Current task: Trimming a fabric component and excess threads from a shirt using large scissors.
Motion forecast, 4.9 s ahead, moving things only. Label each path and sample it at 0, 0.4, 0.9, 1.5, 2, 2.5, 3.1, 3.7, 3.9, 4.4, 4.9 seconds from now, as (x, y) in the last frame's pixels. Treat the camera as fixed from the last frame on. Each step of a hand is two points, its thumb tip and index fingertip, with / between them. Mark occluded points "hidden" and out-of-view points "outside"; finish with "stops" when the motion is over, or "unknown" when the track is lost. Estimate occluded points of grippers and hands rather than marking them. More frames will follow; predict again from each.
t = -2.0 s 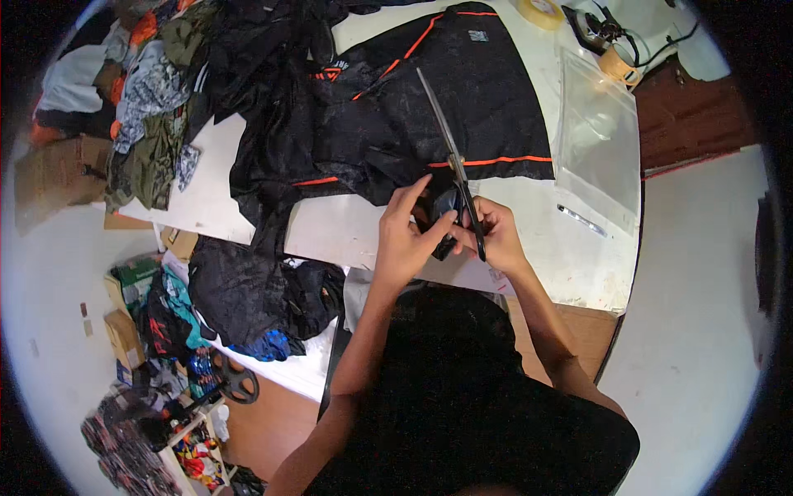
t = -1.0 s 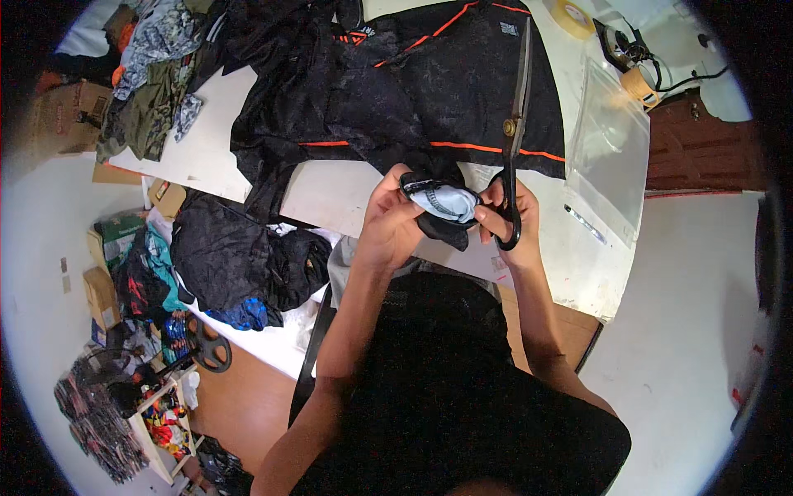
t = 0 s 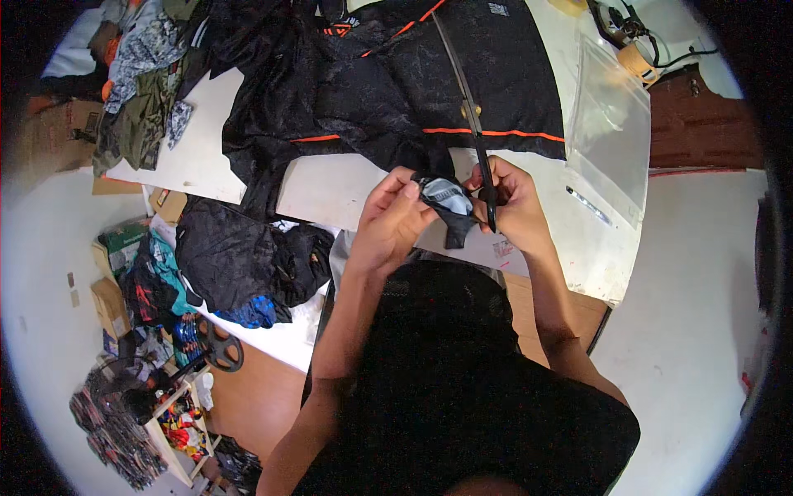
large black-handled scissors: (472, 114) (461, 104) (424, 106) (567, 101) (536, 123) (608, 18) (635, 48) (592, 71) (565, 100) (561, 145) (569, 144)
black long-sleeved shirt with orange stripes: (403, 84) (405, 82) (396, 83) (350, 89) (310, 97) (341, 90) (346, 91) (344, 91) (308, 95) (285, 92) (280, 98)
left hand: (413, 183)/(425, 183) (443, 221)/(467, 221) (364, 166)/(417, 134) (428, 145)/(419, 88) (357, 95)/(363, 92) (421, 121)/(418, 95) (416, 125)/(422, 106) (384, 115)/(380, 99) (354, 104)/(346, 84) (339, 97)/(330, 85) (343, 99)/(323, 96)
right hand: (471, 207)/(473, 187) (454, 198)/(462, 175) (443, 188)/(437, 160) (523, 200)/(537, 191) (496, 221)/(535, 209) (459, 126)/(525, 129) (495, 111)/(551, 129) (505, 185)/(543, 168) (508, 188)/(563, 171) (523, 200)/(590, 203) (537, 184)/(591, 195)

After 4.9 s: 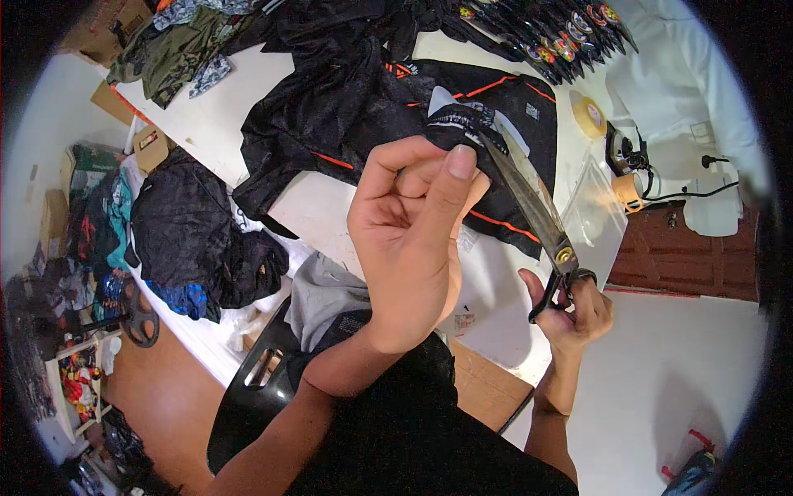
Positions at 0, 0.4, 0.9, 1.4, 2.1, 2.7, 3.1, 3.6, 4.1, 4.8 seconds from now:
large black-handled scissors: (563, 253) (562, 252) (624, 192) (655, 176) (673, 205) (666, 176) (669, 188) (588, 245) (516, 288) (533, 299)
black long-sleeved shirt with orange stripes: (404, 124) (405, 125) (422, 130) (427, 132) (427, 136) (431, 139) (429, 140) (420, 132) (396, 129) (391, 134)
left hand: (459, 160)/(439, 146) (449, 166)/(443, 151) (482, 189)/(469, 177) (494, 213)/(488, 200) (488, 195)/(483, 182) (502, 209)/(491, 191) (499, 201)/(489, 183) (481, 161)/(469, 143) (488, 135)/(475, 105) (489, 129)/(472, 100)
right hand: (526, 277)/(567, 296) (530, 270)/(566, 297) (533, 254)/(562, 263) (527, 200)/(557, 230) (535, 234)/(574, 254) (546, 217)/(572, 246) (549, 237)/(576, 264) (536, 343)/(530, 308) (542, 371)/(508, 337) (539, 371)/(521, 341)

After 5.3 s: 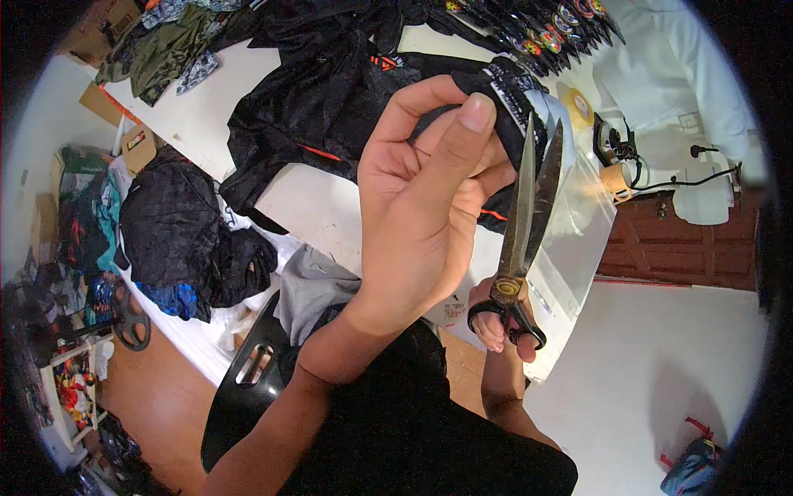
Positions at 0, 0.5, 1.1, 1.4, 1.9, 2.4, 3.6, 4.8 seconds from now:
large black-handled scissors: (507, 285) (533, 290) (503, 283) (505, 282) (565, 219) (613, 136) (584, 196) (558, 204)
black long-sleeved shirt with orange stripes: (372, 114) (372, 115) (371, 115) (373, 112) (397, 112) (423, 120) (410, 121) (398, 123)
left hand: (481, 109)/(460, 81) (476, 106)/(460, 79) (473, 125)/(473, 87) (484, 126)/(471, 98) (472, 150)/(460, 130) (484, 208)/(473, 187) (479, 190)/(469, 141) (481, 172)/(484, 142)
right hand: (534, 352)/(506, 326) (546, 355)/(518, 332) (531, 353)/(504, 330) (520, 354)/(508, 327) (543, 313)/(522, 299) (516, 220)/(550, 225) (526, 283)/(539, 270) (514, 285)/(546, 276)

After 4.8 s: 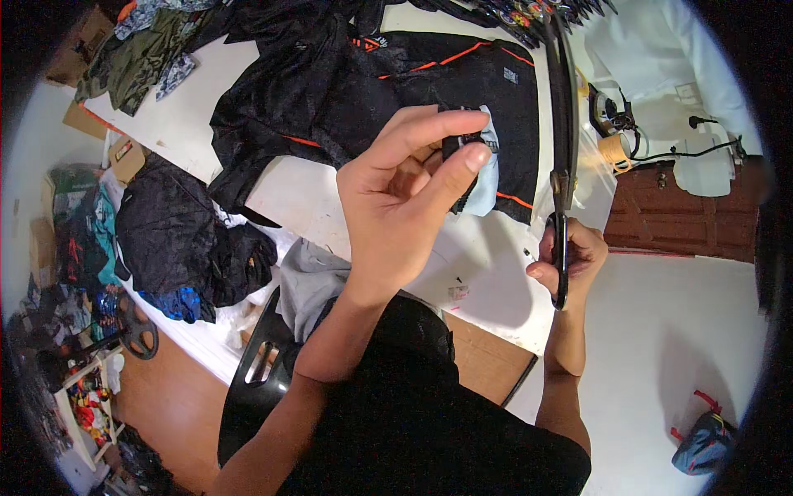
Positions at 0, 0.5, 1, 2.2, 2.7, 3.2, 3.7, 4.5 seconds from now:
large black-handled scissors: (561, 181) (564, 180) (557, 181) (557, 175) (554, 165) (516, 204) (530, 198) (495, 254)
left hand: (479, 154)/(481, 120) (488, 166)/(498, 131) (457, 141)/(462, 120) (487, 163)/(482, 128) (468, 150)/(468, 132) (442, 129)/(448, 111) (468, 152)/(457, 122) (430, 124)/(447, 105)
right hand: (520, 268)/(553, 256) (525, 269)/(552, 254) (525, 276)/(541, 255) (516, 283)/(529, 257) (522, 272)/(521, 249) (502, 300)/(505, 273) (512, 294)/(509, 273) (491, 331)/(493, 310)

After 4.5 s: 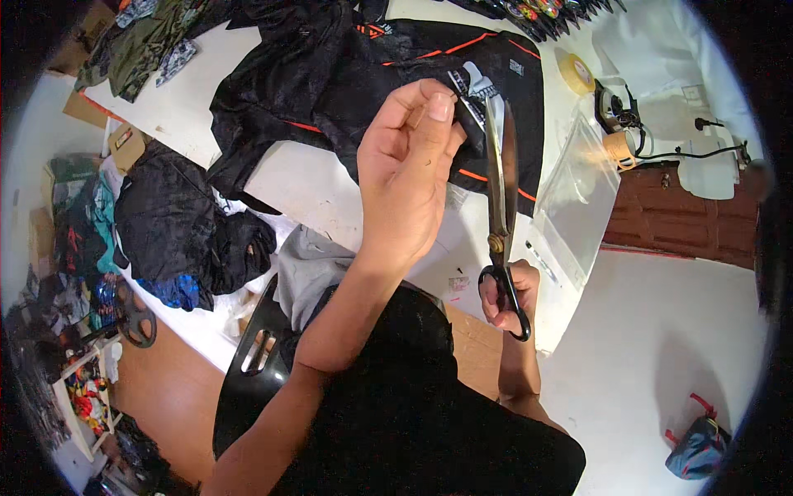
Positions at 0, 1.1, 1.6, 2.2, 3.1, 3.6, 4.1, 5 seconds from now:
large black-handled scissors: (498, 244) (489, 242) (489, 253) (656, 164) (634, 162) (619, 173) (561, 230) (563, 235)
black long-sleeved shirt with orange stripes: (382, 92) (380, 96) (367, 101) (400, 93) (424, 95) (413, 92) (398, 82) (411, 76)
left hand: (435, 105)/(453, 87) (438, 116)/(451, 96) (429, 121)/(447, 98) (488, 168)/(490, 154) (496, 166)/(482, 108) (512, 189)/(478, 87) (512, 152)/(488, 39) (528, 149)/(517, 37)
right hand: (492, 324)/(495, 302) (483, 322)/(497, 305) (484, 332)/(492, 312) (531, 213)/(562, 228) (551, 219)/(564, 237) (546, 234)/(552, 246) (516, 285)/(556, 283) (521, 270)/(563, 283)

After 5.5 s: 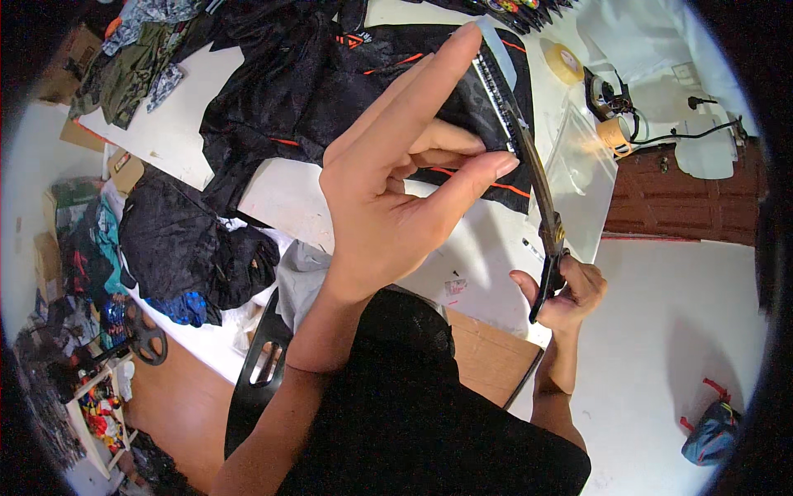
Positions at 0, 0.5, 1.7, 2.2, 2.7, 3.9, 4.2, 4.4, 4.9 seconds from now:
large black-handled scissors: (553, 231) (554, 236) (546, 238) (547, 245) (550, 245) (549, 244) (550, 243) (550, 243) (598, 175)
black long-sleeved shirt with orange stripes: (372, 92) (384, 90) (391, 89) (389, 86) (392, 87) (408, 95) (410, 92) (408, 93) (422, 102)
left hand: (489, 160)/(453, 43) (487, 169)/(462, 47) (494, 176)/(449, 40) (484, 171)/(429, 38) (488, 168)/(432, 34) (503, 189)/(464, 54) (505, 186)/(464, 48) (503, 189)/(465, 53) (479, 238)/(441, 107)
right hand: (508, 275)/(555, 277) (513, 271)/(556, 285) (502, 282)/(547, 279) (508, 278)/(548, 283) (510, 277)/(550, 284) (504, 271)/(548, 287) (508, 265)/(546, 287) (508, 266)/(547, 287) (515, 238)/(539, 252)

